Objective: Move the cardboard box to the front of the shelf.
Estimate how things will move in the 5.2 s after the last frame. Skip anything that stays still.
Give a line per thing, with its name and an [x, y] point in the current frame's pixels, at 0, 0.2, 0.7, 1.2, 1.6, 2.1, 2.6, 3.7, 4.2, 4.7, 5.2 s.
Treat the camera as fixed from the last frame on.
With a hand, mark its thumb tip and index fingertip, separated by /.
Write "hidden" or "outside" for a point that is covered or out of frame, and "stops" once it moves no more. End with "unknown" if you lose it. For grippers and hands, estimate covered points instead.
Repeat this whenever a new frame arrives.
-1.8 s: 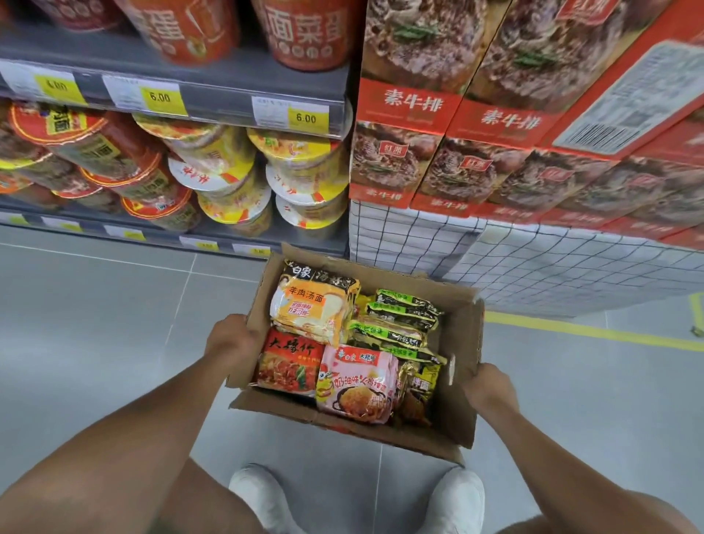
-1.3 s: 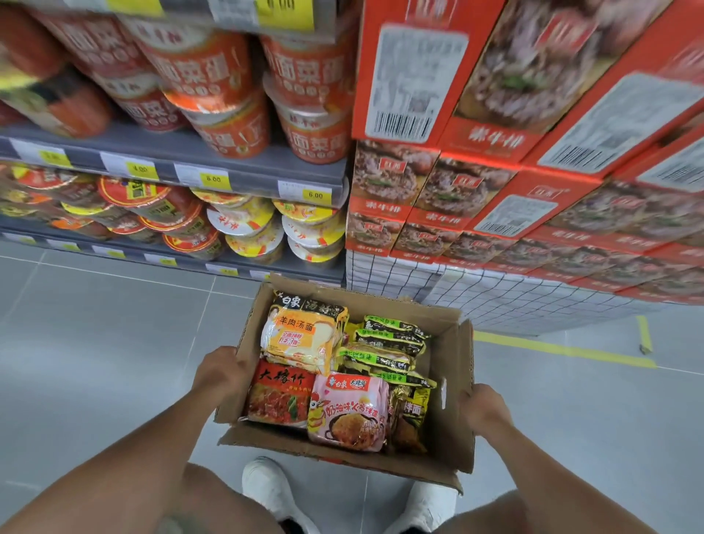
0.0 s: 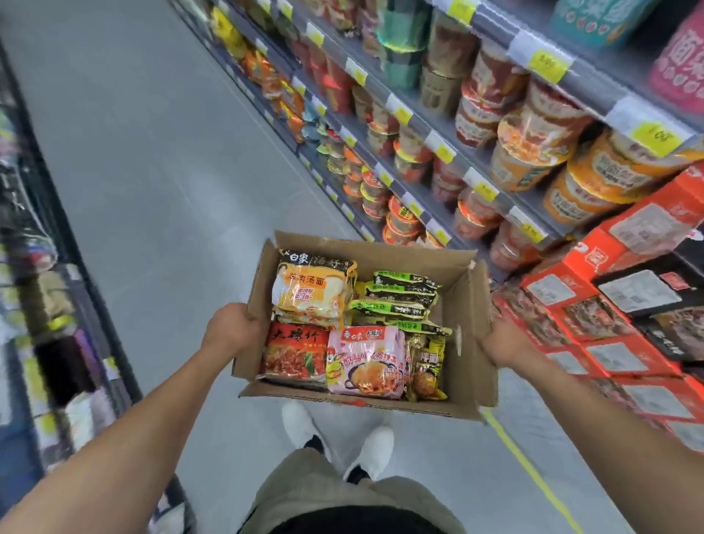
open cardboard box: [366, 326] [308, 319] [194, 285] [171, 201] [139, 136] [69, 79] [52, 17] outside outside outside [172, 37]
left hand: [255, 319]/[252, 332] [183, 341]/[177, 357] [50, 339]/[39, 356] [61, 246]/[60, 262] [37, 183]/[39, 194] outside outside outside outside outside [156, 15]/[153, 18]
right hand: [474, 334]/[483, 351] [422, 304]/[431, 317] [307, 240]/[321, 246] [265, 150]/[277, 153] [216, 87]/[230, 91] [143, 38]/[155, 40] outside outside outside [159, 1]/[154, 2] [193, 53]/[194, 60]

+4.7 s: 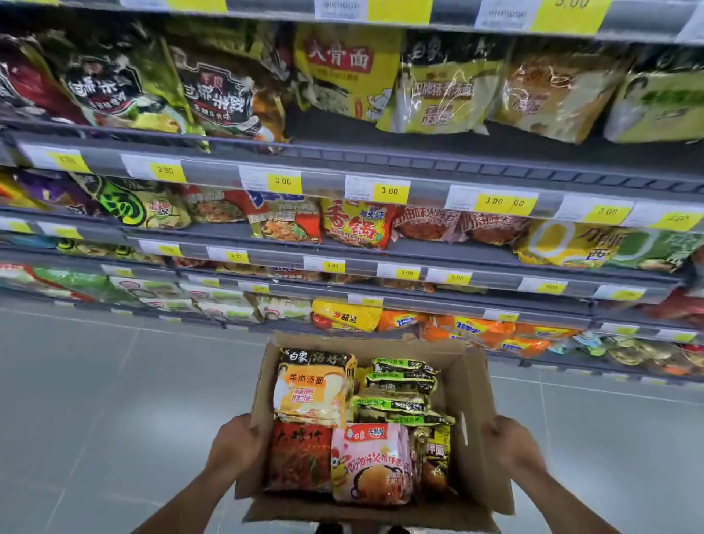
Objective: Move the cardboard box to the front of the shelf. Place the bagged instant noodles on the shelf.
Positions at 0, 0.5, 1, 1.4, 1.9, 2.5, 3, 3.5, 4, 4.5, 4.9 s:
open cardboard box: [372, 432] [377, 410] [374, 393] stops
orange and white noodle packet: [312, 384] [312, 384] [312, 384] [312, 384] [344, 393] [342, 388] [344, 384] [358, 373] [462, 376] outside outside
left hand: [268, 420]/[261, 434] [299, 398]/[300, 407] [314, 384]/[315, 389] [315, 385]/[313, 390] [333, 363]/[330, 346] [331, 356]/[333, 362] [327, 365]/[333, 367] [332, 360]/[333, 350] [381, 333]/[366, 329] [544, 303]/[459, 281] [558, 282]/[467, 249]
right hand: [486, 428]/[488, 440] [457, 411]/[457, 415] [438, 398]/[436, 400] [434, 399]/[433, 402] [376, 370]/[375, 363] [350, 370]/[356, 372] [356, 368]/[360, 367] [376, 365]/[381, 362] [440, 336]/[437, 332] [576, 293]/[550, 303] [647, 274]/[604, 275]

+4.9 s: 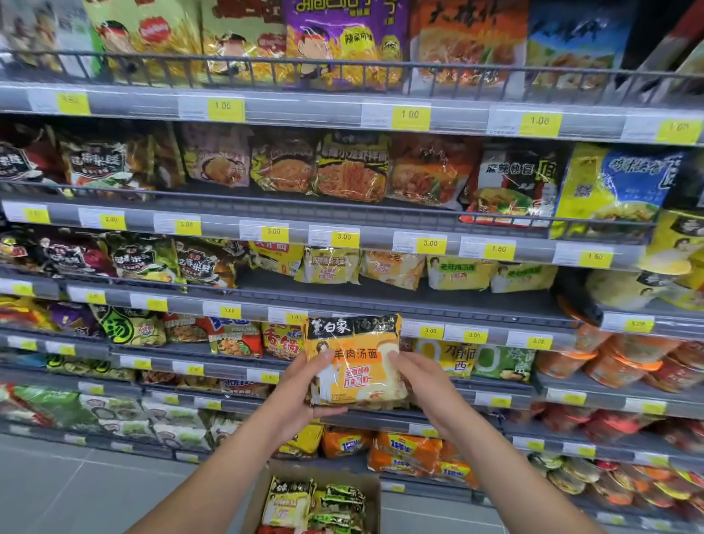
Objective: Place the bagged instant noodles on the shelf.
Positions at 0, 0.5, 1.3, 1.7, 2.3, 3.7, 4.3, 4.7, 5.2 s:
orange and white noodle packet: [354, 358] [353, 340] [374, 313] [384, 272] [381, 269] hidden hidden hidden hidden
orange and white noodle packet: hidden hidden [333, 333] [334, 340] [361, 316] [392, 282] stops
left hand: [338, 358]/[318, 347] [337, 331]/[325, 325] [329, 329]/[331, 327] [320, 342]/[321, 334] [339, 329]/[345, 313] [376, 307]/[379, 292] [363, 333]/[370, 305] [354, 382]/[359, 352] [306, 482]/[309, 441]
right hand: [388, 355]/[382, 359] [384, 356]/[391, 359] [391, 324]/[403, 330] [402, 282]/[404, 285] [380, 320]/[383, 320] [388, 311]/[396, 295] [383, 335]/[389, 312] [380, 381]/[385, 353] [379, 476]/[378, 442]

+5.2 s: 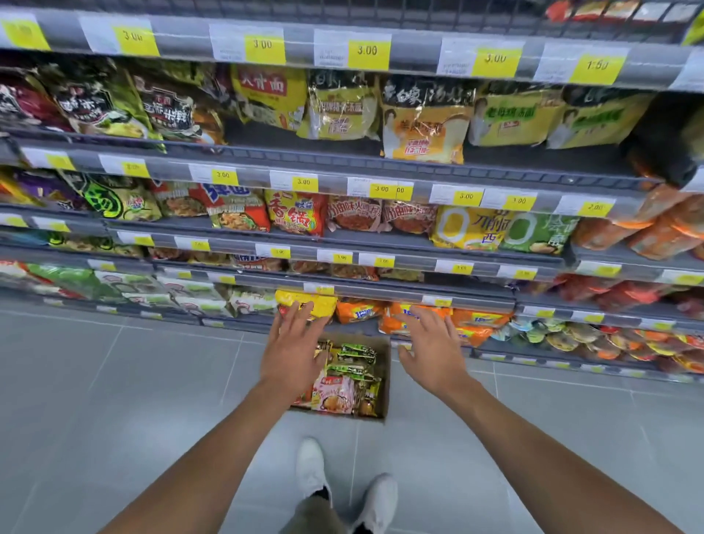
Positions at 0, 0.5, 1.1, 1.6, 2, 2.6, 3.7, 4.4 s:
pink noodle packet: [333, 394] [333, 394] [333, 394] [332, 393] [332, 393] [337, 378] [378, 307] [294, 212]
left hand: [326, 348]/[327, 313] [299, 394]/[302, 364] [306, 402]/[310, 382] [324, 402]/[318, 385] [326, 400]/[319, 383] [322, 377]/[318, 368] [360, 324]/[344, 305] [270, 241]/[267, 217]
right hand: [400, 343]/[399, 314] [357, 390]/[363, 365] [342, 405]/[351, 393] [333, 396]/[342, 397] [326, 392]/[337, 396] [338, 379]/[345, 380] [386, 312]/[391, 309] [307, 234]/[340, 193]

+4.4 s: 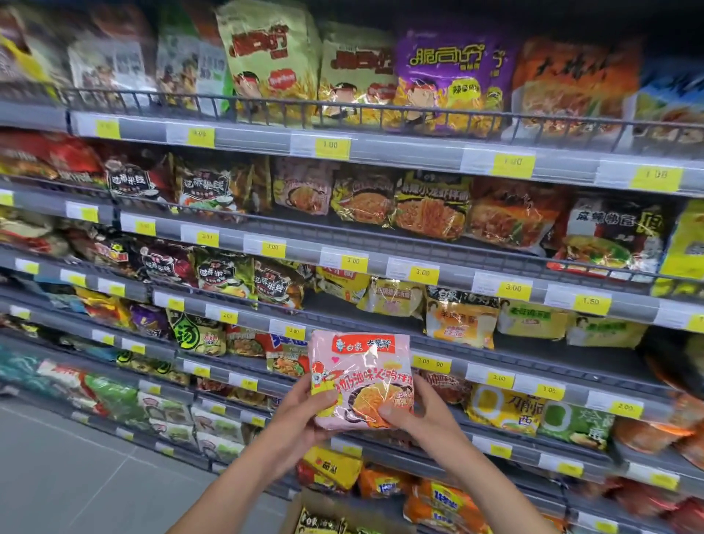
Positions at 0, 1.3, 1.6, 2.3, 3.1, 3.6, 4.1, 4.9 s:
pink noodle packet: [362, 379] [286, 233] [289, 187] [276, 191] hidden hidden hidden hidden
pink noodle packet: hidden [274, 284] [277, 283] [264, 273] [284, 193] stops
left hand: [345, 403]/[335, 376] [250, 274]/[254, 267] [253, 304]/[256, 284] [239, 294]/[246, 273] [254, 199]/[234, 179] [250, 226]/[264, 201] [252, 228]/[267, 204] [259, 236]/[271, 212]
right hand: [377, 403]/[397, 366] [302, 247]/[307, 256] [300, 194]/[312, 205] [286, 196]/[312, 218] [279, 203]/[316, 197] [281, 206]/[283, 195] [282, 210]/[281, 202] [274, 218]/[282, 210]

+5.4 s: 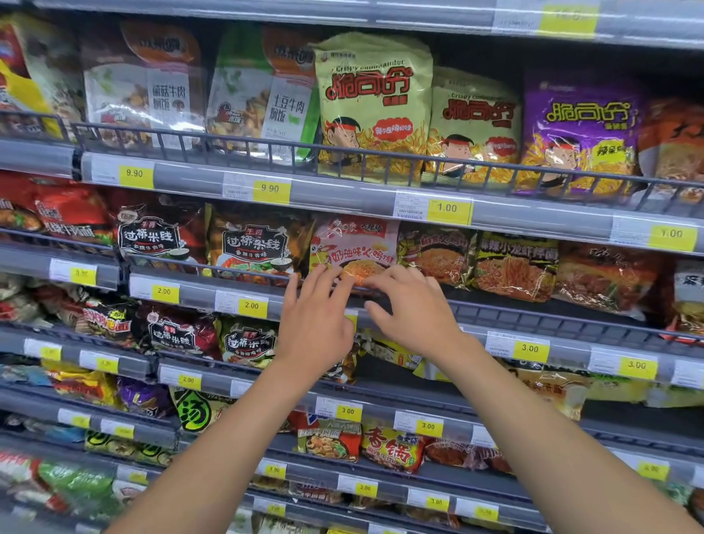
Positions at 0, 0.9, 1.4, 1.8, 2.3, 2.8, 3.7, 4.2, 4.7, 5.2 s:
left hand: [341, 314]/[348, 278] [427, 457]/[431, 416] outside outside outside outside outside outside outside outside
right hand: [367, 300]/[364, 278] [470, 444]/[461, 413] outside outside outside outside outside outside outside outside

